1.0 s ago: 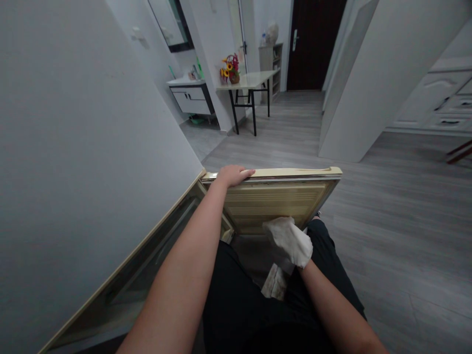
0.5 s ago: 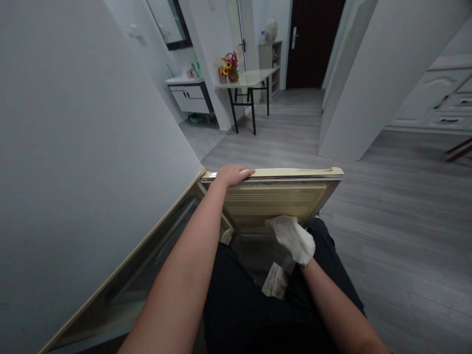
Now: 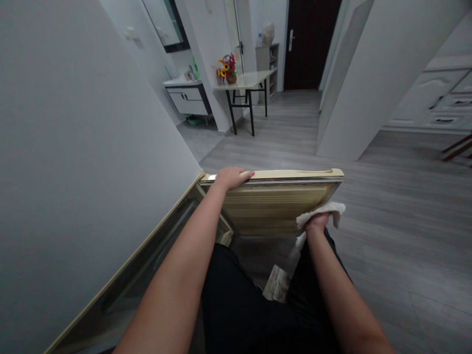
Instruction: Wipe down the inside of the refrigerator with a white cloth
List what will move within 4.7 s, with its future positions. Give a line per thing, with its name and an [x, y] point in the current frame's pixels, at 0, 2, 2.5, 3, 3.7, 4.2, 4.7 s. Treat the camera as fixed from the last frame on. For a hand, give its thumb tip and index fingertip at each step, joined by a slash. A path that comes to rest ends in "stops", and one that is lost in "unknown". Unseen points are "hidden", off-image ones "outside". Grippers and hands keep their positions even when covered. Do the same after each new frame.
white cloth: [320, 213] [310, 185] [307, 184] [292, 182] [272, 194] [305, 184] [246, 202]
cream refrigerator door: [271, 202] [265, 198] [264, 195] stops
right hand: [328, 201]/[310, 196] [293, 186]/[324, 176] [294, 184]/[316, 176] [272, 177]/[286, 174] [258, 195]/[272, 186] [293, 175]/[318, 175] [224, 219]/[219, 211]

